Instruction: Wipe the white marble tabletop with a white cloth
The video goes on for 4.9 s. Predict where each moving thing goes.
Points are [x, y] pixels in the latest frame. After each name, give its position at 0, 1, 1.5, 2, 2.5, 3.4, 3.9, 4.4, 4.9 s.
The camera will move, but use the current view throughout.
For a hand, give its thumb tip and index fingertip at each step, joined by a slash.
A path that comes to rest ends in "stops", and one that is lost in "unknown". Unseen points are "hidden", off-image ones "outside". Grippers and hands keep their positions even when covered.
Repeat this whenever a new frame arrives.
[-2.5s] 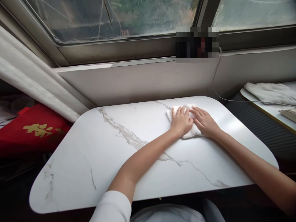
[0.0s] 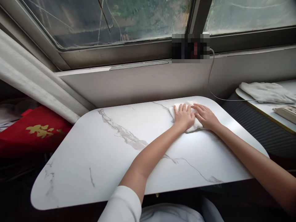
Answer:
folded white cloth: [187, 117] [203, 148] [196, 123] [194, 114] [194, 115] [228, 160] [222, 129] [202, 105] [209, 119]
left hand: [192, 112]/[189, 106] [211, 144]/[204, 130] [201, 117]/[198, 110] [198, 108]/[195, 103] [199, 110]/[196, 105] [242, 158]/[231, 140] [228, 124]/[223, 115] [206, 100]/[203, 95] [216, 115]/[213, 108]
right hand: [196, 113]/[190, 108] [211, 140]/[202, 129] [203, 115]/[196, 110] [200, 107]/[195, 103] [202, 110]/[197, 105] [240, 156]/[229, 140] [228, 124]/[221, 118] [207, 100]/[202, 96] [218, 119]/[211, 115]

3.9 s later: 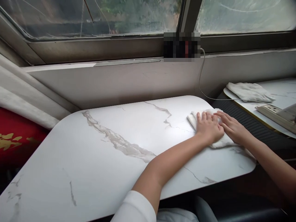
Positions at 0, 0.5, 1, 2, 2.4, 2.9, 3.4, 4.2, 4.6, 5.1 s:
folded white cloth: [213, 128] [194, 104] [201, 118] [194, 133] [178, 110] [175, 105] [178, 140] [156, 134] [148, 110] [147, 109]
left hand: [219, 123]/[213, 115] [197, 100]/[194, 95] [208, 114]/[204, 107] [200, 126]/[197, 117] [181, 101]/[179, 99] [177, 100]/[175, 96] [182, 134]/[179, 123] [157, 128]/[157, 118] [147, 105]/[149, 100] [147, 104]/[148, 100]
right hand: [219, 122]/[212, 117] [199, 99]/[194, 95] [209, 118]/[203, 114] [200, 125]/[194, 116] [183, 101]/[178, 99] [180, 100]/[175, 96] [185, 134]/[180, 123] [161, 126]/[156, 118] [152, 104]/[149, 100] [152, 104]/[148, 100]

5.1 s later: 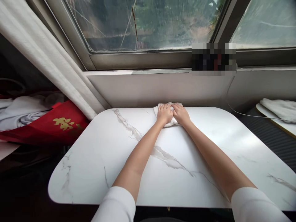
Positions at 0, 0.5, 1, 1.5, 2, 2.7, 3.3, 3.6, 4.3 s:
folded white cloth: [169, 115] [170, 145] [162, 175] [149, 130] [148, 115] [148, 146] [134, 165] [129, 134] [131, 117]
left hand: [170, 110]/[170, 106] [172, 138]/[172, 130] [166, 167]/[166, 151] [150, 125]/[152, 118] [148, 111]/[150, 107] [149, 139]/[150, 130] [134, 157]/[136, 144] [129, 129]/[132, 122] [130, 113]/[132, 109]
right hand: [175, 110]/[171, 106] [176, 139]/[173, 129] [170, 167]/[165, 150] [154, 125]/[152, 117] [152, 111]/[149, 106] [152, 140]/[150, 129] [137, 158]/[135, 144] [132, 129]/[131, 121] [133, 113]/[132, 109]

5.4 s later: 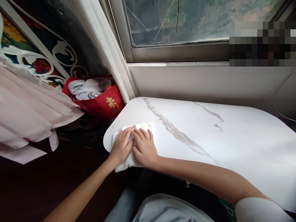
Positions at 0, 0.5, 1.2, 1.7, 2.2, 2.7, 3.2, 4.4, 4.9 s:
folded white cloth: [131, 146] [128, 114] [134, 106] [122, 134] [122, 137] [143, 107] [146, 107] [153, 120] [159, 104]
left hand: [131, 138]/[135, 129] [129, 108]/[132, 106] [133, 102]/[137, 100] [121, 128]/[126, 121] [122, 130]/[126, 124] [143, 103]/[145, 100] [145, 103]/[147, 99] [154, 114]/[155, 110] [160, 99]/[162, 97]
right hand: [133, 145]/[131, 131] [129, 113]/[130, 106] [134, 105]/[136, 99] [121, 134]/[124, 122] [122, 135]/[122, 125] [145, 105]/[144, 100] [148, 104]/[147, 99] [156, 117]/[155, 109] [163, 101]/[161, 97]

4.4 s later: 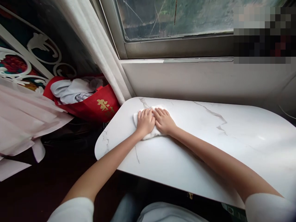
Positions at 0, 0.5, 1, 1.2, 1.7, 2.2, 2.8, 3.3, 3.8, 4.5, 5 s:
folded white cloth: [151, 123] [157, 105] [161, 119] [164, 139] [170, 154] [172, 110] [174, 106] [181, 134] [194, 164] [191, 108] [193, 110]
left hand: [151, 116]/[153, 111] [158, 99]/[160, 97] [162, 112]/[163, 108] [166, 131]/[167, 123] [173, 146]/[174, 133] [173, 105]/[175, 101] [175, 101]/[176, 98] [186, 127]/[185, 119] [202, 159]/[199, 141] [194, 104]/[194, 100] [196, 106]/[196, 102]
right hand: [155, 119]/[152, 111] [161, 101]/[159, 97] [165, 116]/[163, 108] [170, 136]/[167, 124] [176, 152]/[171, 136] [177, 108]/[174, 101] [178, 104]/[176, 98] [189, 132]/[185, 122] [206, 164]/[199, 144] [197, 107]/[192, 100] [200, 109]/[195, 103]

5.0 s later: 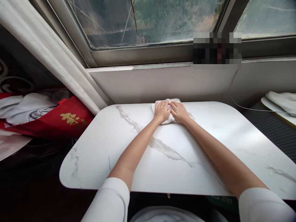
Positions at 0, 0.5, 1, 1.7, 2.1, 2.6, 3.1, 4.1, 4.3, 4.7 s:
folded white cloth: [167, 111] [182, 149] [190, 148] [186, 109] [191, 119] [222, 162] [219, 135] [214, 110] [223, 117] [258, 162]
left hand: [168, 108]/[169, 104] [189, 144]/[185, 131] [198, 145]/[193, 131] [188, 104]/[187, 100] [195, 114]/[193, 108] [236, 161]/[225, 143] [226, 130]/[222, 121] [219, 106]/[216, 102] [230, 113]/[226, 107] [277, 162]/[267, 146]
right hand: [172, 109]/[169, 104] [191, 148]/[184, 133] [199, 148]/[191, 132] [192, 107]/[186, 102] [198, 117]/[192, 111] [236, 165]/[227, 146] [229, 134]/[220, 123] [222, 108]/[216, 103] [232, 115]/[226, 110] [278, 169]/[269, 148]

